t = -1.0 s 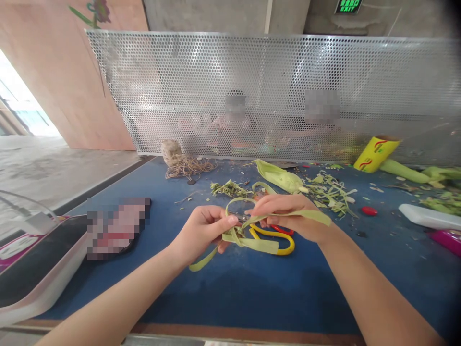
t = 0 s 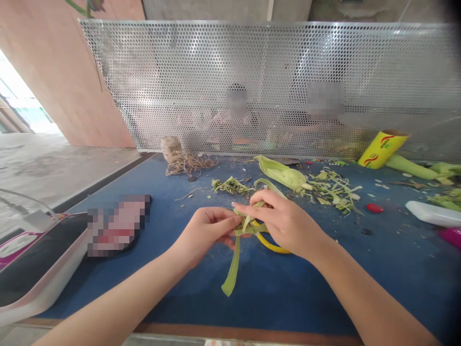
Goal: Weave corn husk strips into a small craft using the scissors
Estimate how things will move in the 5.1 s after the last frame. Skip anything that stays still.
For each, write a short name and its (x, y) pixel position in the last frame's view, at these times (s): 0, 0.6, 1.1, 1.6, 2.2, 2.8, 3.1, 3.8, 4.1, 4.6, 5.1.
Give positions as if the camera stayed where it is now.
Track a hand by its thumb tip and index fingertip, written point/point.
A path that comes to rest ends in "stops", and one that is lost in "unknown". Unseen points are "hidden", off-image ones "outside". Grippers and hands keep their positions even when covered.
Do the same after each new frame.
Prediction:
woven green corn husk strips: (243, 222) (242, 221) (240, 220) (243, 216) (243, 220) (244, 218) (244, 215) (258, 202) (261, 188) (249, 225) (242, 219)
left hand: (245, 219)/(245, 226) (244, 217)/(244, 224) (240, 215)/(242, 220) (244, 220)/(239, 214) (245, 226)/(242, 221) (245, 226)/(246, 223) (242, 218)/(241, 219) (236, 211)/(232, 214) (214, 199)/(208, 205) (224, 211)/(216, 213) (226, 202)/(218, 207)
right hand: (263, 214)/(236, 206) (252, 215)/(251, 218) (254, 220)/(246, 223) (254, 218)/(246, 219) (256, 224)/(247, 224) (253, 221)/(249, 226) (265, 192)/(257, 202) (261, 207)/(253, 197) (274, 187)/(266, 181) (266, 230)/(242, 197) (247, 227)/(234, 201)

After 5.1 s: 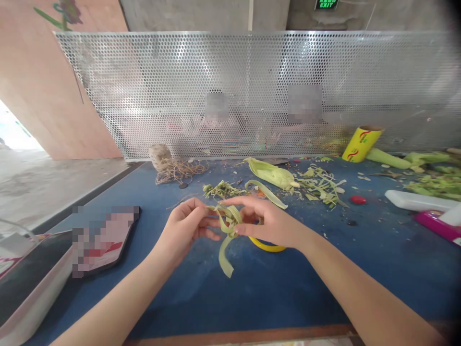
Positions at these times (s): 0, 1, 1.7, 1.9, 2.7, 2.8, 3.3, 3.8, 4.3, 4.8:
woven green corn husk strips: (230, 223) (235, 220) (235, 218) (230, 223) (222, 220) (223, 218) (223, 218) (228, 222) stops
left hand: (215, 208)/(206, 213) (230, 222)/(231, 230) (232, 219)/(238, 212) (229, 210)/(238, 211) (208, 196)/(212, 191) (207, 196)/(213, 193) (207, 195)/(209, 192) (221, 207)/(225, 197) (235, 227)/(238, 217) (235, 223)/(233, 227)
right hand: (235, 231)/(223, 206) (245, 209)/(240, 199) (244, 232)/(233, 226) (241, 239)/(239, 241) (233, 230)/(234, 241) (235, 216)/(229, 234) (230, 220)/(244, 225) (236, 209)/(239, 228) (238, 214)/(240, 227) (242, 208)/(247, 226)

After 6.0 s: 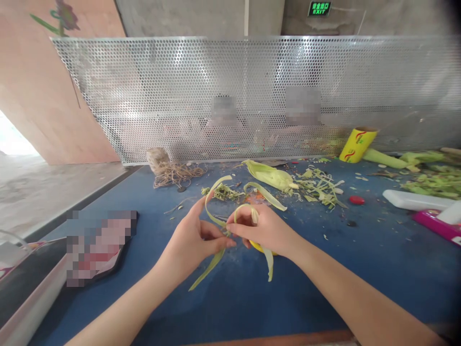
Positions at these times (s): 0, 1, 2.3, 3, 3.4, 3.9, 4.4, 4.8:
woven green corn husk strips: (227, 231) (228, 226) (219, 220) (226, 228) (230, 228) (230, 226) (229, 228) (234, 225)
left hand: (235, 243)/(215, 196) (214, 205)/(217, 230) (227, 224)/(226, 218) (238, 242)/(207, 193) (238, 244)/(219, 200) (229, 231)/(235, 212) (234, 238)/(234, 243) (235, 232)/(227, 225)
right hand: (228, 231)/(232, 232) (227, 224)/(239, 239) (242, 226)/(235, 215) (226, 232)/(225, 229) (228, 227)/(230, 224) (256, 188)/(226, 222) (238, 208)/(231, 219) (236, 214)/(237, 219)

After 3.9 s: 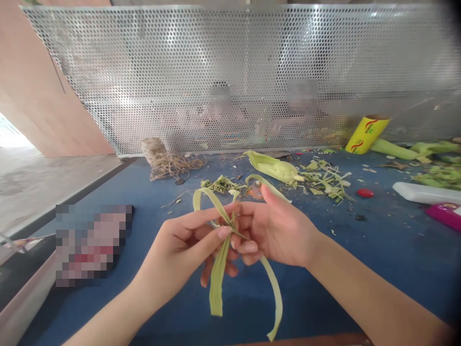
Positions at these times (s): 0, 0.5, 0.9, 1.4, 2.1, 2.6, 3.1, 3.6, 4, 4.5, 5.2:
woven green corn husk strips: (232, 225) (230, 227) (235, 222) (231, 216) (228, 212) (232, 209) (230, 210) (231, 213) (238, 220) stops
left hand: (230, 230)/(236, 208) (236, 238)/(236, 244) (237, 230)/(228, 222) (230, 224)/(233, 219) (227, 207)/(237, 213) (228, 200)/(238, 200) (229, 201)/(225, 220) (239, 226)/(230, 194) (242, 232)/(237, 207) (242, 227)/(242, 202) (245, 221)/(243, 220)
right hand: (261, 181)/(227, 220) (241, 204)/(232, 217) (238, 210)/(239, 215) (245, 207)/(254, 220) (227, 222)/(228, 208) (233, 211)/(236, 214) (229, 213)/(234, 216) (230, 215)/(238, 213) (232, 213)/(240, 212) (239, 203)/(238, 208) (238, 208)/(249, 212)

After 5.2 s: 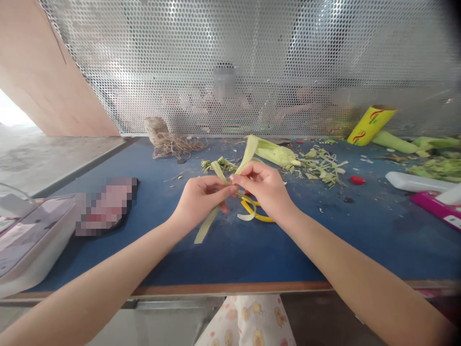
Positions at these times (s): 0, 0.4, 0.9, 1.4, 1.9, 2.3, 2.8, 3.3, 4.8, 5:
woven green corn husk strips: (232, 186) (232, 190) (214, 192) (219, 194) (230, 184) (228, 183) (226, 187) (233, 193) (225, 196) (225, 194)
left hand: (238, 191)/(236, 191) (236, 190)/(236, 195) (222, 177)/(221, 182) (226, 183)/(225, 185) (229, 188)/(228, 183) (227, 186)/(224, 183) (230, 195)/(227, 190) (237, 204)/(236, 203) (233, 201)/(224, 212) (234, 200)/(223, 210)
right hand: (232, 178)/(242, 182) (235, 173)/(246, 181) (226, 200)/(217, 200) (219, 210)/(211, 214) (236, 172)/(237, 183) (234, 178)/(249, 159) (235, 189)/(234, 189) (236, 188)/(235, 189) (233, 199)/(230, 192) (232, 195)/(229, 186)

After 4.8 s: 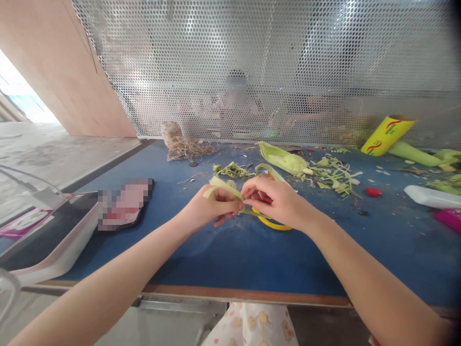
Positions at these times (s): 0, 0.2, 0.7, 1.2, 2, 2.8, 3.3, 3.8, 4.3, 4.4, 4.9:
woven green corn husk strips: (240, 200) (240, 199) (240, 207) (244, 201) (251, 203) (246, 202) (242, 203) (242, 200) (241, 199) (240, 199) (235, 200)
left hand: (247, 206)/(238, 216) (249, 205)/(238, 214) (246, 207)/(237, 214) (250, 207)/(242, 218) (250, 204)/(236, 222) (244, 202)/(237, 220) (244, 198)/(241, 215) (245, 198)/(244, 213) (239, 204)/(239, 219) (238, 204)/(237, 220) (239, 200)/(238, 214)
right hand: (248, 204)/(245, 197) (247, 199)/(244, 191) (248, 206)/(242, 209) (245, 198)/(241, 190) (255, 180)/(249, 167) (255, 197)/(244, 198) (248, 203)/(249, 207) (249, 204)/(252, 211) (245, 206)/(249, 214) (244, 206)/(249, 215) (248, 206)/(238, 208)

